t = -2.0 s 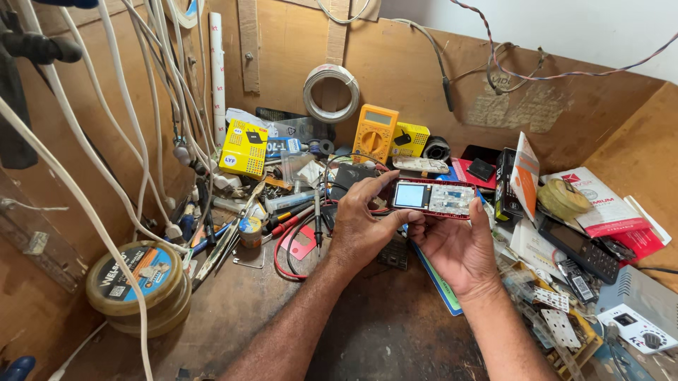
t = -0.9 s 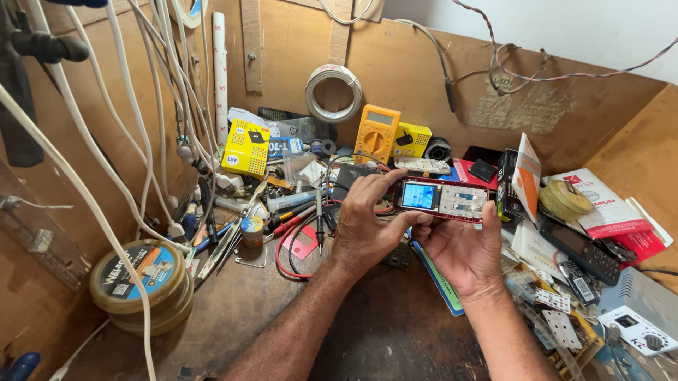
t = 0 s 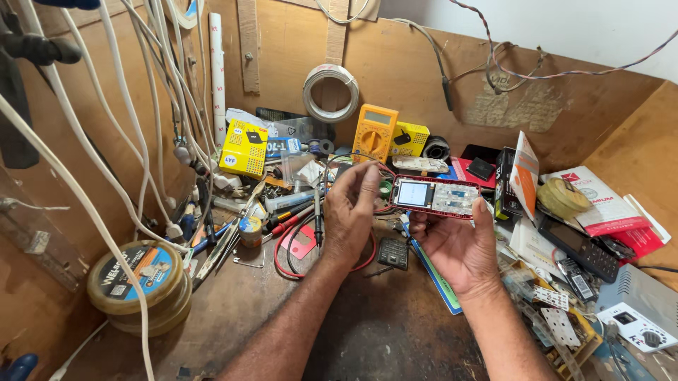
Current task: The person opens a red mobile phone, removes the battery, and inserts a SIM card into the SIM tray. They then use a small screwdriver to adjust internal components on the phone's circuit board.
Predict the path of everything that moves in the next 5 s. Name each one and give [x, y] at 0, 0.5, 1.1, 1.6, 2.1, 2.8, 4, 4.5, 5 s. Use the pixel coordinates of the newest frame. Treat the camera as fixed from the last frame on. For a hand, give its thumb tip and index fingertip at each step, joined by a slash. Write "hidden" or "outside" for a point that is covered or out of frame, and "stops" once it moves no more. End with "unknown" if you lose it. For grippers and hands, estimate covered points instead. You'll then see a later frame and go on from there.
red mobile phone: [435, 197] [433, 197] [433, 199] [431, 198] [431, 199] [441, 197] [384, 174] [368, 204] [361, 214]
phone battery with white label: hidden hidden hidden hidden hidden hidden [477, 221] [498, 259] [482, 293]
left hand: [376, 173]/[380, 167] [424, 209]/[424, 185] [418, 219]/[438, 192] [420, 218]/[440, 191] [423, 218]/[439, 193] [419, 219]/[398, 151] [384, 184]/[366, 160] [349, 178]/[351, 164] [365, 187]/[351, 166]
right hand: [482, 200]/[435, 185] [473, 199]/[433, 187] [470, 201]/[435, 188] [470, 202]/[434, 188] [470, 202]/[434, 187] [492, 199]/[440, 180] [472, 216]/[471, 208] [491, 238]/[490, 257] [464, 263]/[478, 262]

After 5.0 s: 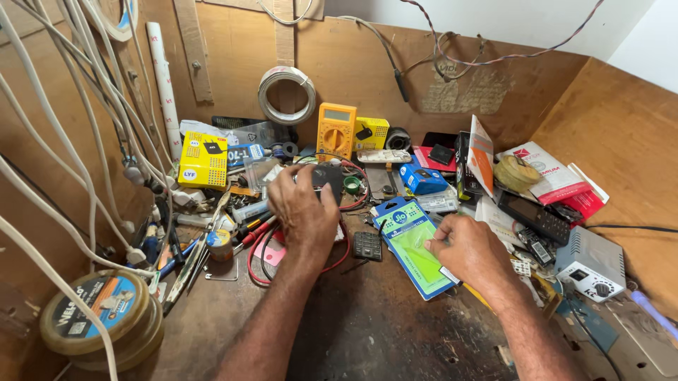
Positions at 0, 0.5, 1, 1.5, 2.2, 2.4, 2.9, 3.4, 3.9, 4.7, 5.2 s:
phone battery with white label: [449, 273] [411, 243] [443, 235] [434, 183] [417, 191] [417, 192] [404, 200] [399, 193] [402, 212] [386, 208] [375, 198]
small clear plastic sleeve: [436, 246] [406, 192] [373, 177] [400, 200] [400, 214] [393, 214] [396, 212] [392, 204] [403, 199] [388, 204] [377, 195]
left hand: [326, 185]/[310, 166] [405, 206]/[399, 199] [367, 180]/[369, 187] [393, 204]/[398, 195] [395, 205]/[402, 198] [392, 202]/[398, 197] [396, 203]/[399, 198] [388, 193]/[391, 185] [399, 204]/[402, 194] [378, 184]/[382, 191] [369, 184]/[369, 175]
right hand: [429, 246]/[443, 243] [405, 202]/[410, 213] [439, 204]/[434, 215] [438, 182]/[438, 171] [428, 185]/[428, 169] [430, 186]/[434, 175] [416, 187]/[418, 184] [423, 175]/[417, 185] [424, 170]/[421, 175] [398, 207]/[396, 199] [451, 218]/[458, 204]

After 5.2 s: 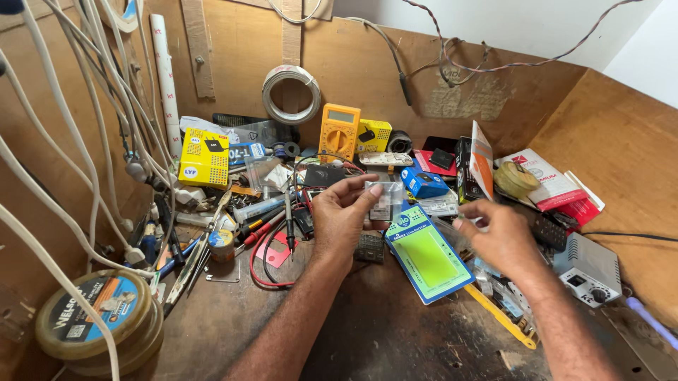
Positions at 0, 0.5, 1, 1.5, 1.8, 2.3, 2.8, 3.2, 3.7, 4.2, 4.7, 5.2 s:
phone battery with white label: [383, 203] [367, 189] [398, 214] [421, 217] [416, 226] [441, 263] [434, 260] [433, 238] [433, 233] [454, 188] [426, 195] [408, 212]
small clear plastic sleeve: [386, 200] [367, 187] [397, 214] [420, 217] [415, 225] [441, 263] [434, 260] [433, 238] [433, 233] [454, 188] [426, 195] [409, 212]
clear plastic blister tray: [458, 233] [455, 218] [416, 205] [424, 213] [421, 222] [443, 262] [438, 260] [435, 243] [432, 236] [449, 188] [427, 192] [405, 215]
green and blue Jio battery card: [425, 252] [425, 252] [425, 252] [425, 252] [425, 252] [425, 252] [419, 249] [422, 224] [403, 222] [401, 228] stops
left hand: [378, 189]/[377, 179] [359, 184]/[355, 173] [393, 202]/[397, 189] [411, 214]/[417, 204] [411, 225]/[416, 206] [394, 227]/[374, 212] [395, 223]/[383, 185] [405, 206]/[422, 213] [374, 183]/[421, 198] [374, 179]/[431, 201] [378, 184]/[433, 208] [375, 186]/[428, 206]
right hand: [456, 224]/[463, 211] [456, 225]/[459, 207] [435, 202]/[434, 183] [431, 201]/[439, 196] [420, 212]/[419, 210] [443, 246]/[448, 257] [441, 249]/[439, 256] [449, 228]/[440, 234] [449, 227]/[436, 230] [472, 183]/[472, 174] [438, 183]/[437, 167] [414, 205]/[426, 177]

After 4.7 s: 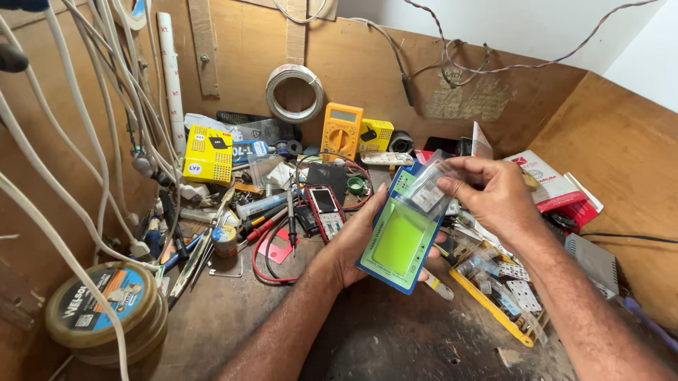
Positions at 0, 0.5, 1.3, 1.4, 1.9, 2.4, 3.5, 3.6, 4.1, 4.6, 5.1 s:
red mobile phone: [326, 214] [326, 214] [326, 214] [326, 214] [326, 214] [326, 214] [326, 214] [326, 214] [330, 211] [333, 200] [366, 198]
phone battery with white label: [428, 196] [410, 213] [392, 213] [392, 212] [481, 181] [507, 198] [505, 205] stops
small clear plastic sleeve: [428, 196] [411, 213] hidden hidden hidden hidden hidden hidden hidden hidden hidden
clear plastic blister tray: [429, 193] [407, 216] [391, 214] [392, 215] [480, 184] [506, 198] [504, 205] stops
green and blue Jio battery card: [403, 228] [400, 229] [386, 204] [387, 204] [475, 172] [506, 185] [504, 196] stops
black phone keypad: [372, 251] [372, 251] [372, 251] [372, 251] [372, 251] [372, 251] [398, 250] stops
left hand: [380, 184]/[435, 209] [378, 186]/[430, 207] [357, 177]/[401, 189] [357, 181]/[395, 189] [374, 180]/[367, 170] [331, 196]/[321, 180] [293, 170]/[293, 165] [293, 172]/[293, 168] [348, 218]/[311, 187] [340, 219]/[323, 210] [365, 212]/[366, 198]
right hand: [440, 184]/[439, 168] [417, 206]/[428, 178] [385, 237]/[412, 197] [380, 241]/[406, 202] [460, 201]/[497, 178] [479, 214]/[533, 197] [394, 265]/[395, 233] [390, 265]/[391, 237] [446, 242]/[448, 237] [431, 255]/[441, 253] [429, 253]/[443, 253]

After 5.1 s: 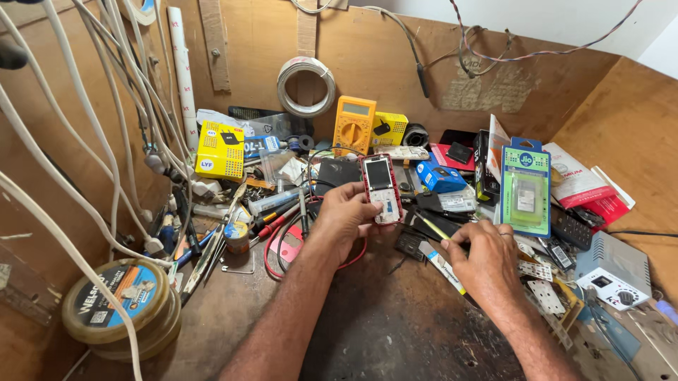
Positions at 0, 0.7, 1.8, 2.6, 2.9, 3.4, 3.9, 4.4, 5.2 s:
red mobile phone: [381, 189] [386, 197] [387, 192] [385, 196] [383, 197] [380, 189] [409, 180] [413, 208] [393, 199]
small yellow screwdriver with black cap: [436, 230] [465, 225] [460, 182] [449, 195] [447, 198] [456, 190] [455, 182] [459, 187] [463, 184]
left hand: [379, 204]/[380, 189] [388, 212]/[380, 197] [387, 213]/[379, 196] [385, 214]/[377, 197] [385, 213]/[377, 197] [382, 206]/[372, 192] [408, 201]/[402, 189] [413, 240]/[420, 193] [395, 231]/[379, 192]
right hand: [445, 246]/[459, 246] [456, 231]/[461, 226] [431, 203]/[428, 204] [423, 208]/[422, 208] [428, 209]/[423, 210] [434, 206]/[432, 208] [430, 195]/[429, 211] [433, 199]/[438, 221] [447, 202]/[440, 203]

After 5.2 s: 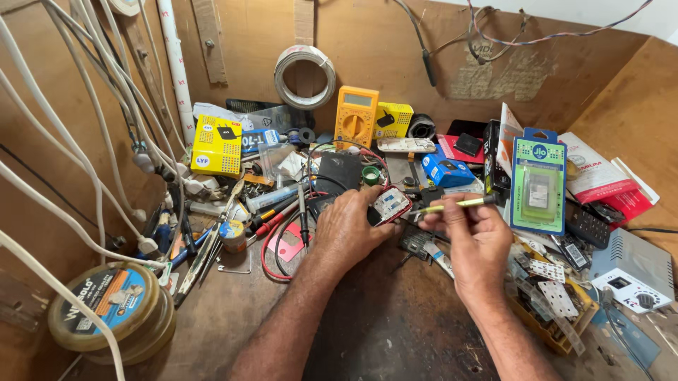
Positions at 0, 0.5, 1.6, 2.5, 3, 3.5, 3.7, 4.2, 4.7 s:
red mobile phone: [383, 208] [382, 209] [379, 205] [388, 208] [388, 209] [389, 210] [387, 211] [390, 211] [405, 211]
small yellow screwdriver with black cap: [456, 204] [447, 211] [441, 219] [460, 210] [454, 212] [451, 211] [458, 211] stops
left hand: [395, 232]/[378, 190] [394, 230]/[378, 188] [389, 224]/[379, 188] [397, 230]/[388, 186] [399, 231]/[391, 189] [399, 230]/[389, 188] [398, 230]/[386, 190] [399, 232]/[390, 189] [402, 239]/[411, 191]
right hand: [449, 202]/[442, 202] [430, 210]/[429, 207] [420, 213]/[425, 214] [442, 205]/[445, 202] [436, 206]/[442, 204] [433, 206]/[435, 206] [438, 205]/[439, 204] [446, 204]/[449, 203] [449, 199]/[440, 220]

